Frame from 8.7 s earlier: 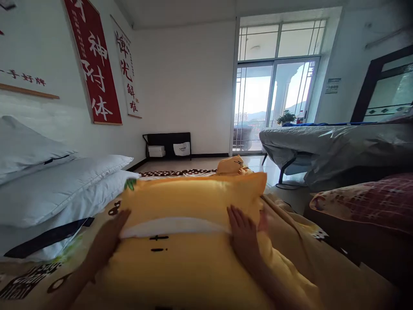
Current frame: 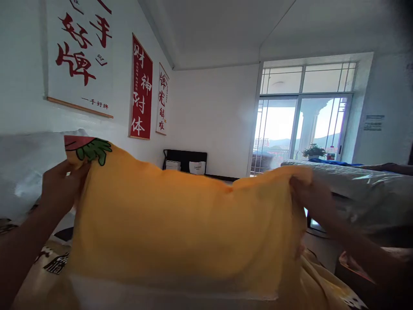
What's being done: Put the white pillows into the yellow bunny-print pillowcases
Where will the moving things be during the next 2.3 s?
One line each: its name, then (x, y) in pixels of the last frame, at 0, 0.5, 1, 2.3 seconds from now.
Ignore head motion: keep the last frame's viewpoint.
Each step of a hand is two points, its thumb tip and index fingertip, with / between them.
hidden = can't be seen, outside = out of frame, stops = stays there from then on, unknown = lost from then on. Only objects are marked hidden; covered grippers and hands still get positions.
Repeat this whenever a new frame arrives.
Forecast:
white pillow: (177, 291) (148, 266) (168, 222) (182, 233)
yellow bunny-print pillowcase: (184, 228) (166, 209) (161, 235) (174, 248)
right hand: (297, 175)/(295, 179) (259, 177)/(261, 183) (219, 224)/(217, 224) (219, 244)/(210, 225)

